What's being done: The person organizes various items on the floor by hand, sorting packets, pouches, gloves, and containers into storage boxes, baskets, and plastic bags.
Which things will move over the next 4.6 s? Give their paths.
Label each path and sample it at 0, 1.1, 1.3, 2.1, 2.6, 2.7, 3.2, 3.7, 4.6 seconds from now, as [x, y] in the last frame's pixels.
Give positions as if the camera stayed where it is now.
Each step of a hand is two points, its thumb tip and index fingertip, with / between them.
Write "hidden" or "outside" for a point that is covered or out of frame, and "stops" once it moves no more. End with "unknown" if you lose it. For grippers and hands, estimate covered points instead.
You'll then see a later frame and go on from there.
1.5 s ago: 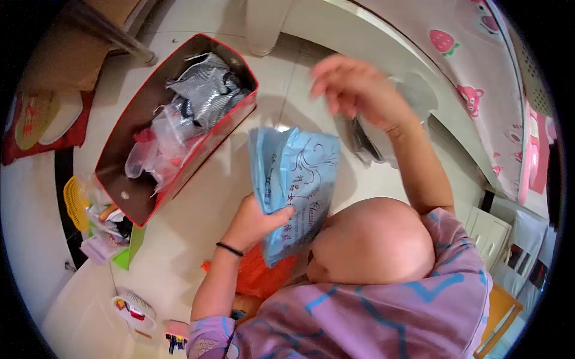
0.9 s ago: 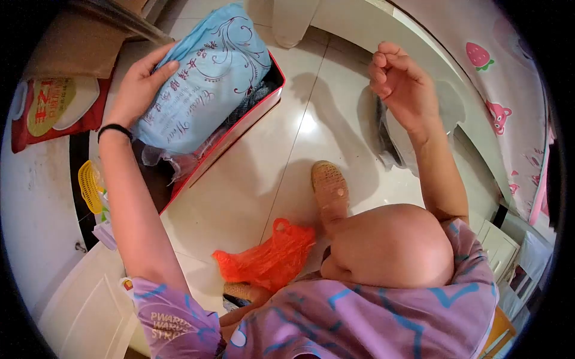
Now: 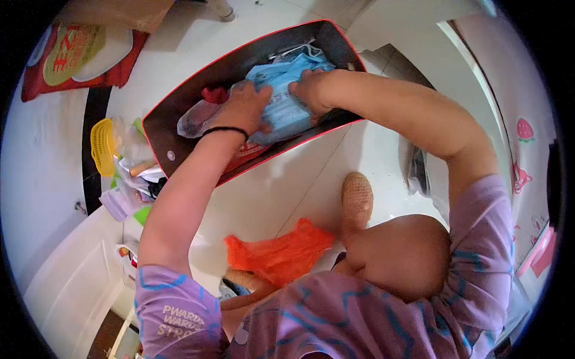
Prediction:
light blue printed bag: [286, 101] [231, 76] stops
orange plastic bag: [280, 251] [277, 259] [263, 253] [285, 219] [286, 151] [179, 147] [97, 137] stops
red cardboard box: [253, 106] [219, 114] [215, 95] [210, 82] stops
left hand: [262, 125]/[266, 95] [268, 282]/[276, 261] [252, 264]/[255, 258] [260, 252]/[260, 242] [235, 245]/[237, 244] [149, 235]/[144, 224] [155, 305]/[144, 275] [176, 312]/[176, 291] [101, 279]/[89, 259]
right hand: [318, 121]/[296, 90] [246, 139]/[236, 135] [243, 123]/[239, 119] [280, 269]/[251, 238] [272, 241]/[242, 211] [287, 234]/[256, 215] [504, 196]/[503, 172] unknown

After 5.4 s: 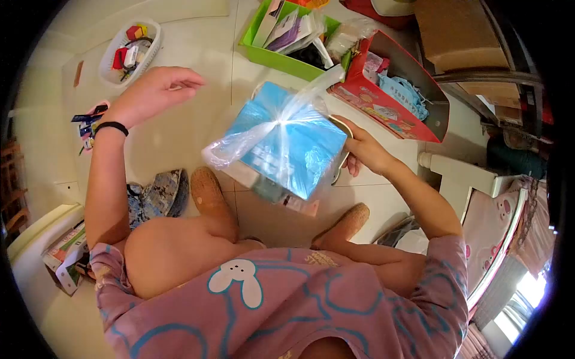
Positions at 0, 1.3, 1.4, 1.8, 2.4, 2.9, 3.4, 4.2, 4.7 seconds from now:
cream perforated basket: [292, 157] [296, 146] stops
blue and white pack in clear bag: [283, 139] [312, 141] [322, 144] [449, 88] [423, 107] [436, 111] [419, 104] [416, 102] [426, 108]
peach plastic pouch: [287, 197] [291, 166] stops
left hand: [192, 92]/[202, 84] [323, 112]/[322, 107] [317, 113]/[323, 107] [275, 72]/[284, 68] [424, 100]/[411, 79] [445, 100]/[423, 100] [423, 85]/[400, 83] [426, 104]/[409, 88] [370, 71]/[363, 65]
right hand: [348, 144]/[335, 118] [317, 121]/[320, 114] [325, 128]/[323, 122] [488, 98]/[479, 89] [434, 86]/[430, 83] [454, 113]/[452, 108] [439, 97]/[446, 89] [433, 99]/[438, 89] [448, 109]/[452, 102]

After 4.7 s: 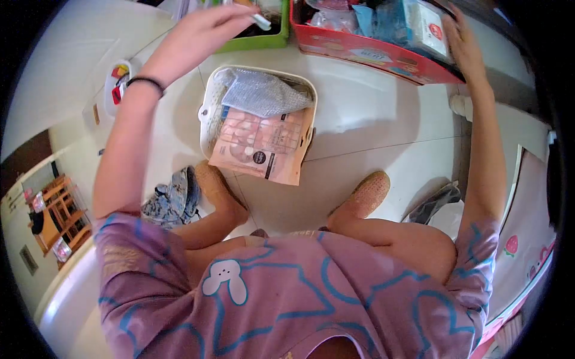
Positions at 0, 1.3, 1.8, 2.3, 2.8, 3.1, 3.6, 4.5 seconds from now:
cream perforated basket: [258, 118] [258, 118] [258, 118] [258, 118] [258, 118] [268, 119] [263, 120] [274, 120]
blue and white pack in clear bag: [415, 27] [340, 13] stops
wire rack with silvery wrap: [263, 99] [181, 90] [154, 124] [169, 119] [147, 117] stops
peach plastic pouch: [262, 144] [262, 144] [262, 144] [235, 136] [416, 121] [372, 125] [322, 103] [322, 103]
red and black blade packs: hidden hidden [241, 94] [241, 94] [241, 94] [241, 94] [230, 100] [167, 93]
left hand: [244, 21]/[251, 15] [158, 103]/[157, 91] [143, 118]/[148, 116] [155, 112]/[158, 110] [160, 97]/[164, 90] [205, 110]/[208, 86] [195, 119]/[197, 91] [159, 100]/[163, 90]
right hand: [445, 18]/[450, 9] [213, 88]/[206, 81] [277, 196]/[268, 161] [261, 183]/[245, 167] [505, 121]/[487, 110] [400, 115]/[396, 114] [242, 104]/[236, 88] [235, 136]/[237, 115]

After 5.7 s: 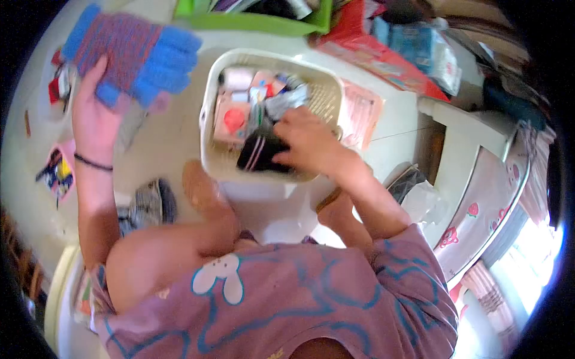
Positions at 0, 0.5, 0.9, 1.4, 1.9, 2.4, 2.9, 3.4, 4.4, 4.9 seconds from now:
blue knit gloves: [130, 56] [183, 23] [244, 33] [266, 42] [286, 51] [302, 20] hidden hidden hidden hidden
black gloves with pink stripes: [267, 153] [219, 73] [295, 66] [388, 32] [301, 126] [331, 29] [396, 21] hidden hidden hidden
beige and olive gloves: hidden [280, 157] [280, 157] [280, 157] [294, 154] [365, 78] [375, 26] hidden hidden hidden
pink and red sachets: [233, 120] [233, 120] [233, 120] [233, 120] [233, 120] [233, 120] [233, 120] [233, 120] [233, 120] [248, 100]
left hand: [100, 63]/[111, 42] [133, 93]/[184, 66] [204, 71]/[210, 31] [196, 116]/[216, 100] [268, 143]/[273, 131] [246, 88]/[254, 52] [221, 76]/[223, 50] [219, 74]/[225, 53] [215, 77]/[219, 60] [217, 77]/[221, 59]
right hand: [279, 155]/[281, 132] [240, 60]/[256, 47] [295, 56]/[306, 45] [396, 14]/[390, 14] [299, 123]/[310, 79] [378, 67]/[378, 41] [379, 21]/[386, 29] [349, 21]/[341, 17] [295, 168]/[289, 163] [244, 133]/[228, 118]

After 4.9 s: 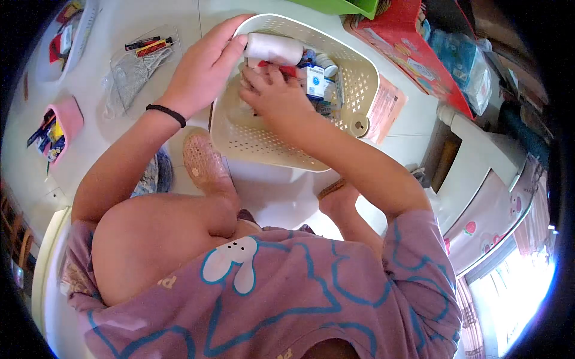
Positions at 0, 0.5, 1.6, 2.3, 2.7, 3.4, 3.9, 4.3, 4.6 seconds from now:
cream perforated basket: [294, 92] [289, 92] [293, 91] [294, 92] [294, 92] [292, 93] [292, 97] [297, 96] [279, 93]
white thread spool: [273, 48] [273, 48] [273, 48] [269, 52] [266, 100] [249, 66] [226, 70] stops
pink and red sachets: [274, 72] [305, 58] [261, 90] [278, 127] stops
left hand: [243, 39]/[251, 20] [241, 40]/[248, 21] [243, 39]/[251, 20] [244, 38]/[249, 20] [241, 37]/[248, 21] [241, 39]/[248, 19] [222, 33]/[228, 25] [83, 53]/[82, 43] [63, 67]/[61, 63]
right hand: [260, 107]/[245, 88] [339, 76]/[322, 61] [280, 105]/[282, 97] [270, 78]/[272, 66] [284, 103]/[277, 84] [275, 89]/[265, 61] [366, 92]/[374, 74] [347, 129]/[350, 107] [345, 128]/[347, 100]

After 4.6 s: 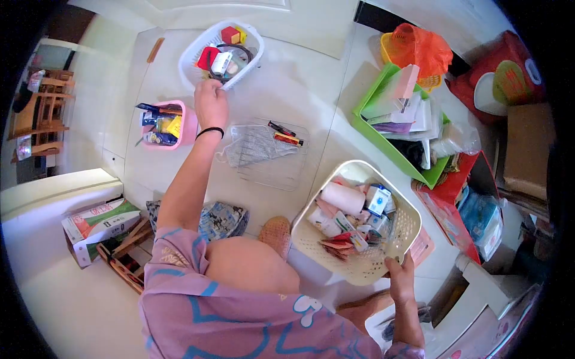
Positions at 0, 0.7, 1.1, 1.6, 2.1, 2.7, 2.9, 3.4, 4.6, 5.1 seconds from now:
cream perforated basket: [356, 223] [291, 69] [289, 61] [265, 54] stops
white basket of small items: [221, 57] [212, 58] [210, 57] [189, 63] stops
white plastic bag with dark contents: [421, 336] [421, 336] [421, 336] [421, 336] [421, 336] [425, 346] [424, 343] [432, 327] [439, 319] [437, 284]
left hand: [220, 90]/[219, 85] [221, 84]/[232, 82] [213, 81]/[223, 79] [228, 109]/[230, 107] [271, 160]/[296, 141] [379, 206]/[388, 198] [401, 228]/[408, 220] [330, 246]/[318, 265] [353, 255]/[359, 246] [395, 266]/[428, 237]
right hand: [388, 260]/[395, 242] [329, 96]/[332, 85] [326, 66]/[329, 68] [337, 208]/[332, 200] [392, 345]/[393, 342] [405, 356]/[410, 357] [421, 342]/[423, 344] [422, 332]/[425, 329] [430, 341]/[430, 339] [435, 324]/[436, 321]

